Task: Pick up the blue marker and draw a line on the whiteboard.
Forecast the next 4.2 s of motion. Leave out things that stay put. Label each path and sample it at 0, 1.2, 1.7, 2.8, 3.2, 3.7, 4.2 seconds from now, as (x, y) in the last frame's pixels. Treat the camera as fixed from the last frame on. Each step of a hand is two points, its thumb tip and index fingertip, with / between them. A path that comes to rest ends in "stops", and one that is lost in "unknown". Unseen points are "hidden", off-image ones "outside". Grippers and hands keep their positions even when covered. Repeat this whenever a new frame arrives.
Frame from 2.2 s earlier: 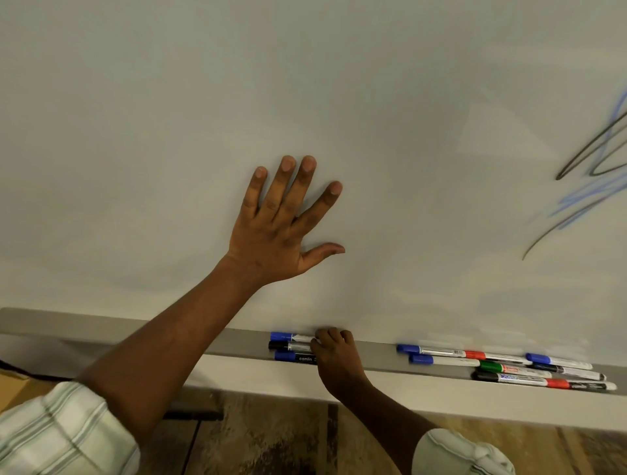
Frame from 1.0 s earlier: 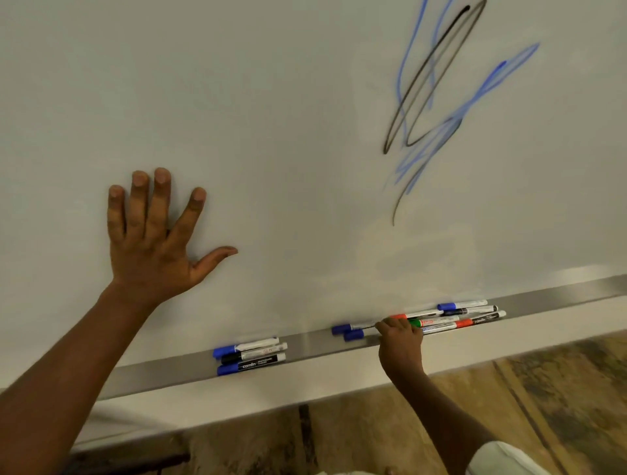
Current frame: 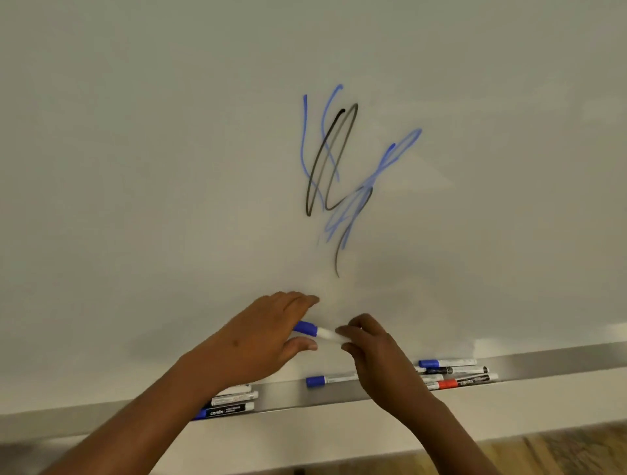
blue marker with plain white barrel: (328, 334) (427, 247) (398, 234) (359, 280) (404, 313) (321, 377) (295, 381)
left hand: (321, 335)/(321, 296) (296, 231)/(267, 160) (239, 164)/(230, 128) (238, 165)/(230, 129) (235, 248)/(251, 217) (264, 344)/(271, 326) (244, 362)/(256, 340)
right hand: (341, 351)/(333, 335) (387, 247)/(401, 234) (383, 232)/(387, 221) (345, 280)/(348, 272) (379, 302)/(393, 301) (315, 388)/(322, 363) (308, 386)/(303, 371)

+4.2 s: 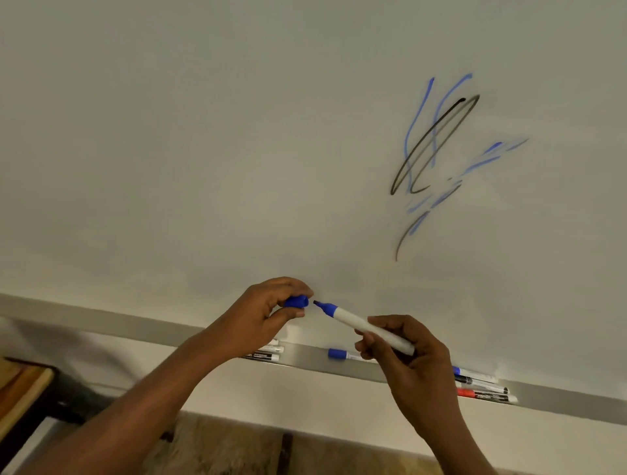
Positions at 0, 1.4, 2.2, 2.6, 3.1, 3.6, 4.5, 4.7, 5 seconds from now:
blue marker with plain white barrel: (365, 328) outside outside outside hidden hidden hidden hidden hidden
blue marker with printed white barrel: (357, 357) (357, 357) (357, 357) (357, 357) (357, 357) (347, 365) (402, 349) (426, 342) (487, 209)
left hand: (301, 309)/(315, 294) outside outside outside (202, 436)/(208, 442) (281, 359)/(288, 363) unknown
right hand: (367, 340)/(366, 326) outside/(77, 428) outside/(104, 428) (161, 444)/(192, 409) (359, 363)/(355, 347) (370, 411)/(366, 387) unknown

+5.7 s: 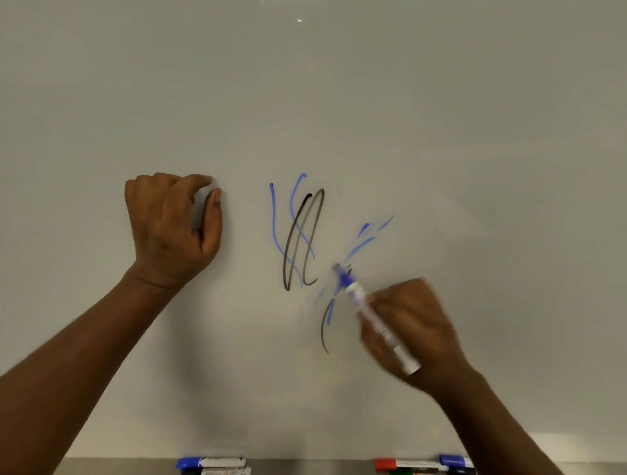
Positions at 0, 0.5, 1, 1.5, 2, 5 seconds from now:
blue marker with printed white barrel: (378, 321) (407, 310) (330, 364) (366, 403) outside hidden
left hand: (210, 186)/(200, 177) (212, 186)/(200, 182) (211, 191)/(200, 194) (261, 379)/(263, 353) outside unknown
right hand: (365, 308)/(371, 306) (394, 296)/(402, 294) (318, 360)/(324, 359) (352, 412)/(354, 398) outside outside

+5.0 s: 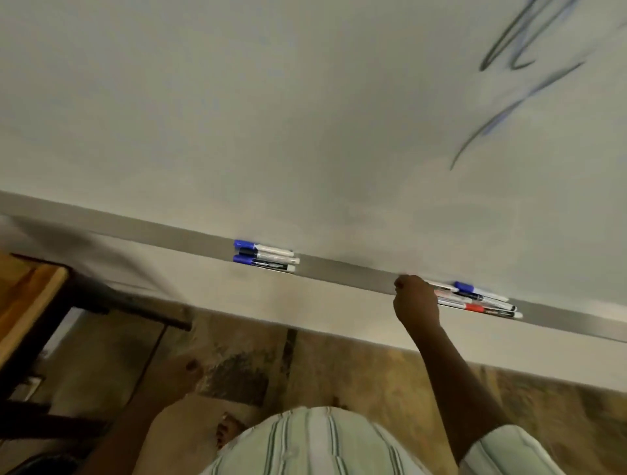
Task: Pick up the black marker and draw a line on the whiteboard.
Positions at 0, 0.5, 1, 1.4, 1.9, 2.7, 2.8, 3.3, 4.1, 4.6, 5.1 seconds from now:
black marker with printed white barrel: (447, 303) (447, 303) (468, 301) (544, 283) outside outside (602, 172) outside outside outside outside
right hand: (405, 296)/(395, 289) (446, 308)/(444, 297) (449, 304)/(444, 288) (482, 278)/(475, 276) outside (550, 149)/(563, 126) (503, 181)/(504, 168) (577, 141)/(601, 128) outside outside outside

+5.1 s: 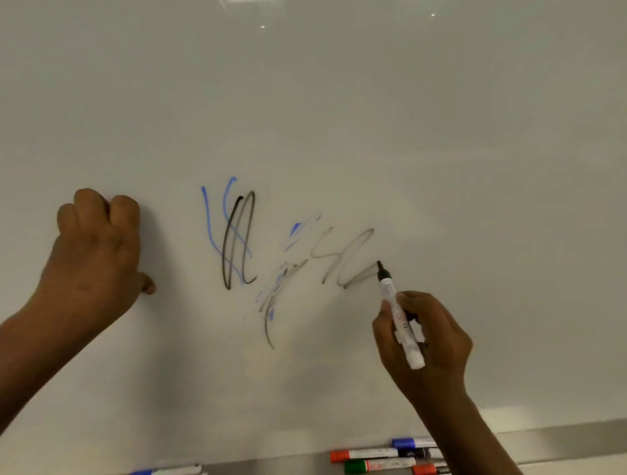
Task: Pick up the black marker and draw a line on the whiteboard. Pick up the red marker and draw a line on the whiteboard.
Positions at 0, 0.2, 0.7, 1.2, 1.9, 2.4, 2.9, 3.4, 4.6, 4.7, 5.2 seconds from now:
black marker with printed white barrel: (401, 316) (386, 333) (378, 375) (351, 441) outside outside outside outside outside stops
red marker with black and white barrel: (364, 453) (364, 453) (364, 453) (364, 453) (364, 453) (364, 453) (364, 453) (364, 453) (364, 453) (364, 453) (337, 460)
left hand: (141, 309)/(122, 233) (141, 309)/(122, 234) (142, 308)/(123, 236) (229, 437)/(230, 415) outside outside outside outside outside outside outside
right hand: (384, 305)/(393, 311) (379, 322)/(386, 327) (364, 372)/(373, 377) (328, 460)/(337, 453) outside outside outside outside (254, 473)/(249, 467) (281, 468)/(283, 455) outside/(327, 473)

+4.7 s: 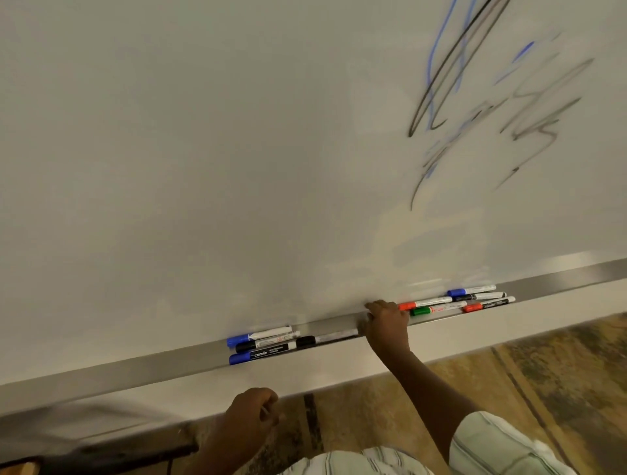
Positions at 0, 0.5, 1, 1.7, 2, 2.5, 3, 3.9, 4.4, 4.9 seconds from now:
red marker with black and white barrel: (426, 303) (437, 303) (444, 285) outside outside (565, 168) outside (538, 209) (551, 264) (518, 297)
left hand: (286, 412)/(283, 407) (337, 389)/(340, 377) (414, 290)/(434, 308) (606, 282)/(541, 296) (588, 212)/(573, 138) (370, 17)/(325, 50) (367, 23)/(330, 51) (379, 20)/(344, 39) (387, 235)/(406, 213) (391, 302)/(403, 284)
right hand: (370, 318)/(367, 309) (408, 321)/(403, 317) (412, 318)/(409, 309) (590, 254)/(615, 268) outside (529, 169)/(529, 163) (615, 98)/(626, 99) (511, 202)/(513, 212) (503, 270)/(524, 269) (487, 301)/(475, 298)

